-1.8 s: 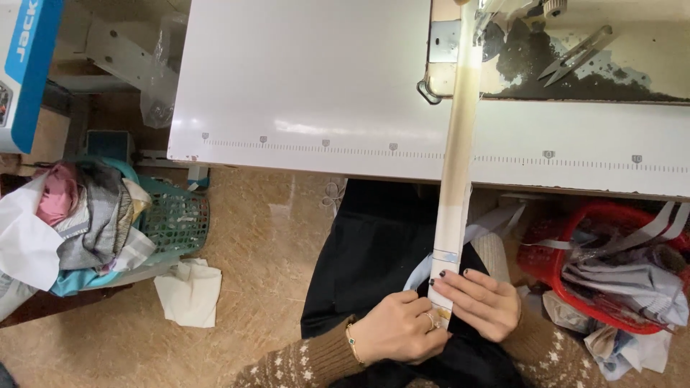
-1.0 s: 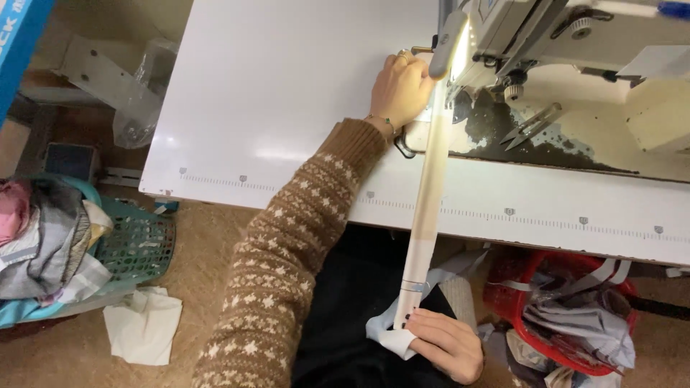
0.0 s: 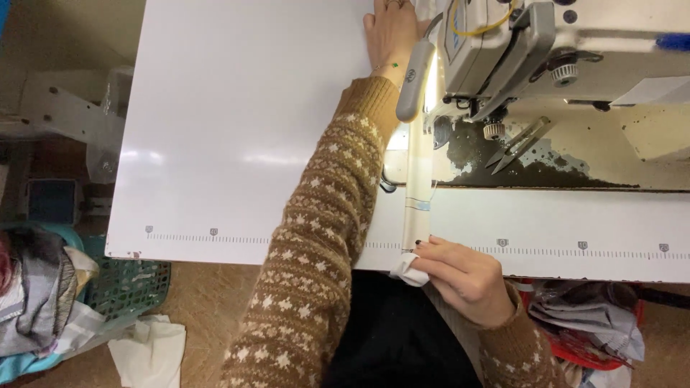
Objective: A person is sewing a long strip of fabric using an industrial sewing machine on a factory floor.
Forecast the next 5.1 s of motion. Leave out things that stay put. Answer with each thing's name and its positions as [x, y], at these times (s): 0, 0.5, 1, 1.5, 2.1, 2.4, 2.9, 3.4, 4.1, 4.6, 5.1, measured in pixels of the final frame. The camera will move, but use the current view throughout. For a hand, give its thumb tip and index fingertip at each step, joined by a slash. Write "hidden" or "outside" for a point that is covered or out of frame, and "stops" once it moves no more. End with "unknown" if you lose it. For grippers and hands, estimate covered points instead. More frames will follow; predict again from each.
long cream, blue and grey fabric strip: [419, 189] [417, 167] [425, 188] [411, 273] [398, 301] [414, 280] [418, 258] [417, 235] [422, 178] [424, 156] [427, 141]
left hand: [429, 17]/[415, 24] outside [396, 100]/[387, 87] [412, 323]/[415, 314] outside/[379, 355] outside [404, 338]/[389, 333] [409, 94]/[407, 88] [431, 36]/[410, 29] outside outside
right hand: [422, 269]/[414, 262] [434, 212]/[415, 209] [427, 228]/[425, 227] outside [405, 333]/[395, 323] outside outside outside [420, 301]/[411, 292] [428, 240]/[417, 232] [434, 203]/[421, 200]

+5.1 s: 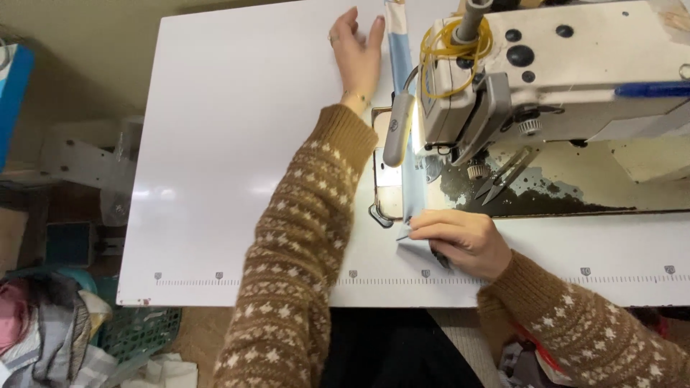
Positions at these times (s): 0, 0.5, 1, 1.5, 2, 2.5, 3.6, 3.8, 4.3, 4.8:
long cream, blue and grey fabric strip: [414, 178] [413, 219] [415, 230] [411, 218] [415, 172] [401, 92] [392, 294] [374, 294] [360, 351] [365, 338]
left hand: [379, 20]/[354, 8] [420, 265]/[413, 248] [411, 311]/[417, 317] [398, 224]/[395, 207] [392, 101]/[405, 97] [402, 47]/[400, 46] outside outside [390, 285]/[387, 247] [363, 274]/[362, 244]
right hand: [426, 238]/[412, 236] [428, 291]/[425, 289] [421, 311]/[425, 312] [428, 307]/[416, 304] [424, 250]/[433, 252] [416, 191]/[426, 197] [498, 266]/[497, 205] [386, 306]/[375, 260] outside/[368, 360] outside

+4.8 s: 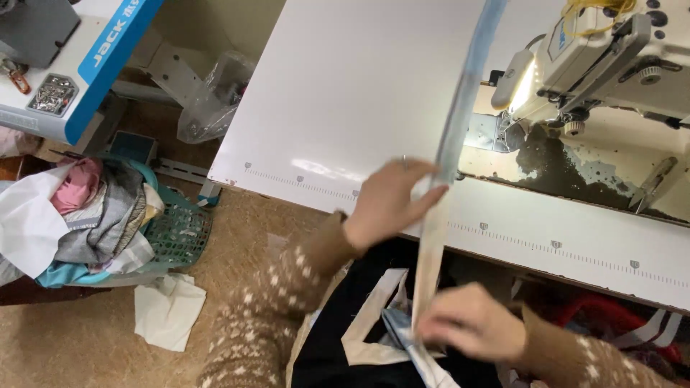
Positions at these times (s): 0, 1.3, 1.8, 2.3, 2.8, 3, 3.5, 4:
long cream, blue and grey fabric strip: [431, 242] [449, 279] [448, 283] [455, 276] [466, 259] stops
left hand: [446, 188]/[444, 172] [485, 213]/[491, 205] [488, 196]/[500, 192] [496, 155]/[501, 149] [496, 142]/[487, 138] [496, 142]/[486, 139] [496, 143]/[490, 140] [491, 159]/[490, 133]
right hand: [419, 331]/[420, 335] [504, 210]/[519, 153] [517, 187]/[511, 189] [504, 152]/[509, 138] [505, 157]/[503, 138] [504, 159]/[504, 138] [499, 167]/[507, 140] [502, 155]/[505, 135]

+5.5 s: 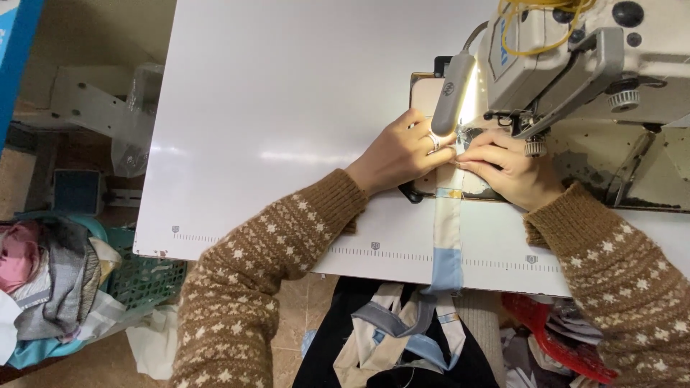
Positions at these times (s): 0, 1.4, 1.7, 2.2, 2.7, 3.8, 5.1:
long cream, blue and grey fabric strip: [446, 269] [447, 262] [443, 262] [450, 264] [446, 263] [425, 256] [444, 254]
left hand: [457, 151]/[445, 152] [445, 152]/[437, 148] [446, 163]/[435, 170] [447, 167]/[437, 156] [450, 174]/[443, 150] [455, 179]/[440, 161] [452, 174]/[445, 153]
right hand: [460, 163]/[460, 161] [460, 161]/[456, 161] [457, 177]/[457, 174] [454, 174]/[460, 155] [455, 163]/[457, 159] [453, 180]/[457, 159] [457, 170]/[462, 152]

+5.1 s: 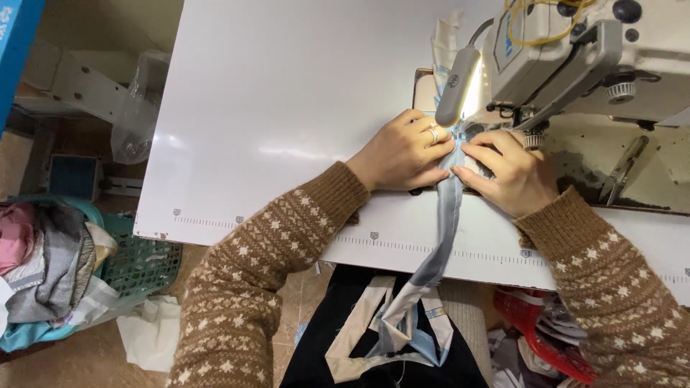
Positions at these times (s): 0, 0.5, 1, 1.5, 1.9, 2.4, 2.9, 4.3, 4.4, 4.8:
long cream, blue and grey fabric strip: [442, 248] [446, 248] [446, 243] [453, 234] [445, 230] [443, 231] [446, 238] [441, 228] stops
left hand: [453, 169]/[447, 149] [453, 175]/[446, 147] [449, 156]/[441, 163] [454, 179]/[447, 149] [456, 144]/[442, 145] [435, 157]/[445, 152] [449, 217]/[459, 190] [453, 157]/[440, 142] [456, 150]/[440, 139] [451, 155]/[446, 156]
right hand: [457, 167]/[463, 149] [457, 158]/[460, 157] [459, 166]/[462, 163] [459, 167]/[460, 158] [465, 154]/[465, 158] [459, 166]/[464, 153] [478, 150]/[477, 140] [463, 148]/[466, 150] [462, 150]/[464, 152] [460, 165]/[461, 162]

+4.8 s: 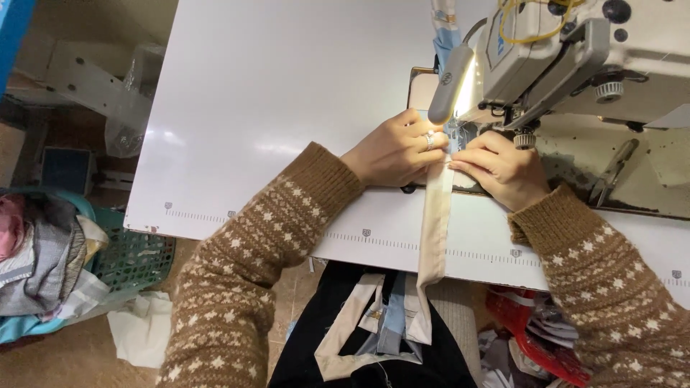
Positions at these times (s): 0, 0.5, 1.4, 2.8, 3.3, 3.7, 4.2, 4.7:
left hand: [445, 154]/[439, 154] [432, 157]/[429, 157] [446, 154]/[435, 145] [447, 144]/[434, 141] [438, 151]/[433, 148] [446, 175]/[438, 144] [454, 149]/[450, 146] [448, 172]/[438, 143]
right hand: [454, 163]/[455, 160] [454, 164]/[455, 152] [461, 150]/[462, 152] [457, 155]/[458, 158] [453, 164]/[453, 148] [454, 161]/[453, 155] [457, 157]/[459, 157] [456, 164]/[456, 148]

